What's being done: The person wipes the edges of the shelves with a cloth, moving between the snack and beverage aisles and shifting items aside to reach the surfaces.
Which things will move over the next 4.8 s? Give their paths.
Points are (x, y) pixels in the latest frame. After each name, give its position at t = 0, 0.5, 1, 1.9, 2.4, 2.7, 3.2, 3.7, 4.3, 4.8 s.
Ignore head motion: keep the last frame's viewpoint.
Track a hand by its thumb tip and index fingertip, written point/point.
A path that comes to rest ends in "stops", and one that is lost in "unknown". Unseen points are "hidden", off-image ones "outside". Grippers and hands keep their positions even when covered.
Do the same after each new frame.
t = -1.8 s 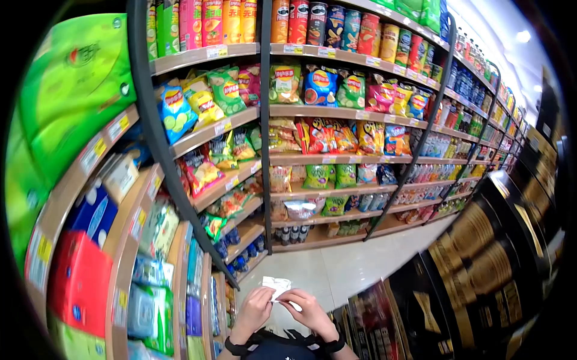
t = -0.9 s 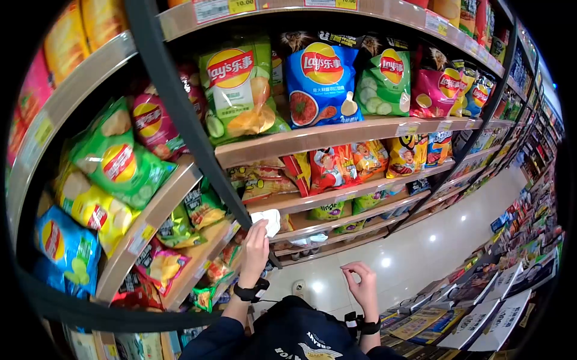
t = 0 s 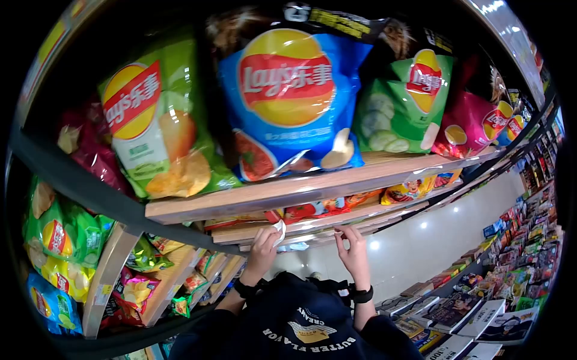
white wiping cloth: (279, 230) (324, 225) (257, 232) (258, 237) (310, 229) (330, 224) (404, 236) (470, 207) (480, 178) (493, 172)
left hand: (275, 241)/(280, 233) (319, 232)/(326, 224) (255, 245)/(255, 237) (256, 250)/(261, 241) (305, 239)/(311, 233) (325, 234)/(333, 227) (397, 244)/(406, 237) (465, 213)/(470, 209) (478, 184)/(480, 180) (492, 176)/(494, 173)
right hand: (338, 237)/(337, 229) (343, 240)/(343, 220) (324, 233)/(330, 225) (323, 234)/(327, 231) (338, 247)/(347, 226) (372, 287)/(374, 280) (427, 293)/(427, 290) (455, 280)/(455, 278) (488, 231)/(488, 229) (503, 219)/(502, 218)

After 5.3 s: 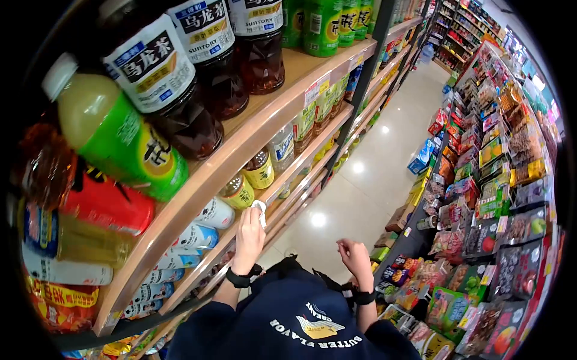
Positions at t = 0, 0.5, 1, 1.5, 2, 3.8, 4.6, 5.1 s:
white wiping cloth: (260, 211) (266, 195) (247, 219) (249, 222) (238, 233) hidden (216, 257) (191, 284)
left hand: (256, 223)/(258, 214) (266, 211)/(267, 201) (251, 233)/(248, 225) (254, 233)/(251, 226) (244, 246)/(238, 236) (261, 226)/(250, 218) (222, 264)/(214, 258) (197, 286)/(189, 282)
right hand: (340, 248)/(339, 244) (288, 199)/(271, 185) (278, 192)/(275, 190) (276, 196)/(275, 195) (269, 202)/(269, 199) (255, 193)/(250, 185) (259, 206)/(260, 202) (253, 206)/(258, 205)

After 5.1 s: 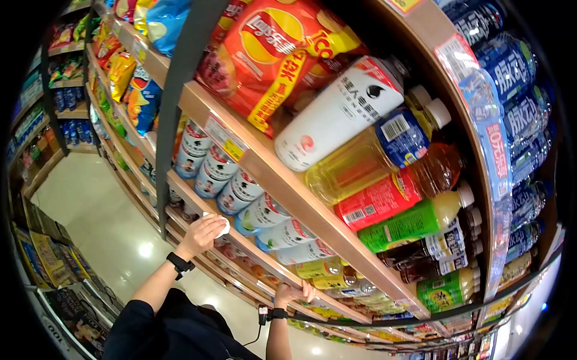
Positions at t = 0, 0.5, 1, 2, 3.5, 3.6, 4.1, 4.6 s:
white wiping cloth: (219, 225) (210, 216) (267, 262) (213, 217) (240, 242) (232, 234) (191, 196) (175, 179)
left hand: (216, 231)/(223, 224) (209, 228)/(214, 217) (263, 272)/(271, 263) (207, 223)/(215, 216) (239, 251)/(246, 244) (230, 244)/(238, 236) (189, 205)/(195, 197) (172, 186)/(177, 179)

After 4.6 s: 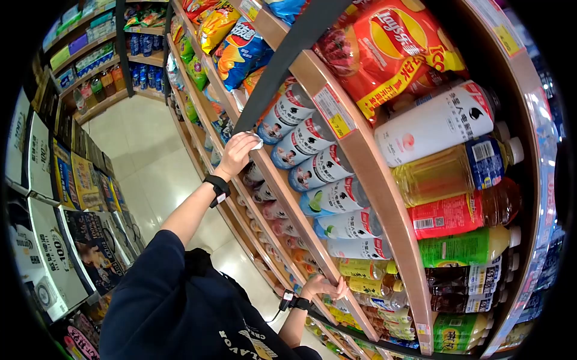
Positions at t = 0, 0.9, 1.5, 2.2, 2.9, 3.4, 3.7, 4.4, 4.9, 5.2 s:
white wiping cloth: (253, 140) (294, 210) (323, 258) (343, 286) (361, 312) (371, 330) (375, 337) (376, 340) (384, 354) (384, 350)
left hand: (248, 146)/(256, 141) (288, 222)/(299, 216) (317, 264)/(330, 259) (333, 291)/(348, 285) (352, 316)/(366, 311) (362, 332)/(377, 329) (368, 338)/(380, 336) (370, 342)/(377, 341) (378, 356)/(388, 353) (376, 353)/(387, 350)
right hand: (331, 273)/(341, 279) (326, 279)/(340, 277) (327, 277)/(340, 276) (331, 302)/(346, 293) (352, 333)/(367, 326) (350, 350)/(358, 346) (344, 358)/(350, 355) (377, 354)/(388, 348) (372, 358)/(383, 352) outside

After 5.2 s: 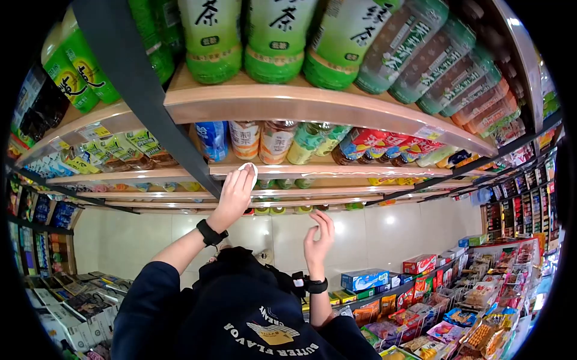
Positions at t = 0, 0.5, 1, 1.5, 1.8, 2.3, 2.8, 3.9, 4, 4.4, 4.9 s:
white wiping cloth: (250, 173) (293, 173) (309, 172) (332, 173) (365, 172) (404, 173) (476, 140) (484, 149) (486, 150) (493, 154) (495, 154)
left hand: (245, 189)/(252, 168) (287, 182)/(294, 166) (300, 181)/(306, 166) (325, 183)/(332, 167) (359, 182)/(365, 167) (400, 181)/(405, 168) (466, 148)/(481, 137) (482, 153)/(488, 144) (484, 155)/(489, 145) (491, 158)/(494, 149) (496, 159)/(496, 151)
right hand: (315, 228)/(312, 215) (334, 243)/(331, 235) (343, 227)/(341, 221) (345, 209)/(342, 205) (366, 216)/(364, 212) (409, 239)/(407, 237) (423, 233)/(422, 232) (431, 233)/(430, 231) (436, 228)/(435, 226) (454, 204)/(454, 200) (471, 170)/(478, 163)

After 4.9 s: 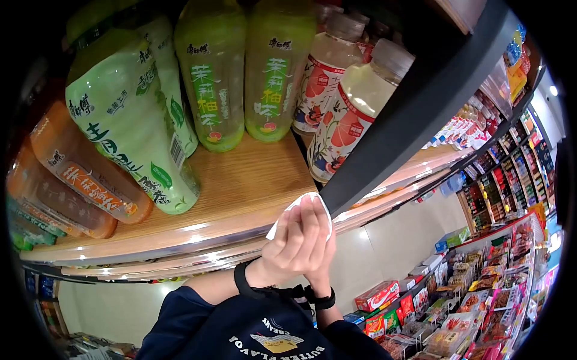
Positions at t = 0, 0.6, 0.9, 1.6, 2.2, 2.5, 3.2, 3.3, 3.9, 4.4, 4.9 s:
white wiping cloth: (304, 213) (296, 216) (242, 228) (156, 245) (88, 256) (73, 256) (57, 258) (58, 257) (96, 251) (147, 247) (155, 247)
left hand: (310, 227)/(312, 200) (286, 229)/(297, 203) (233, 237)/(240, 213) (155, 253)/(150, 237) (91, 262)/(83, 248) (79, 268)/(70, 248) (61, 262)/(54, 250) (62, 262)/(55, 249) (107, 266)/(92, 243) (158, 262)/(145, 236) (159, 266)/(153, 240)
right hand: (294, 240)/(317, 218) (291, 237)/(302, 218) (290, 238)/(301, 218) (288, 235)/(299, 218) (293, 216)/(299, 217) (300, 212)/(304, 212) (305, 211)/(310, 209) (304, 211)/(309, 209) (301, 214)/(304, 215) (296, 217)/(300, 219) (305, 214)/(310, 213)

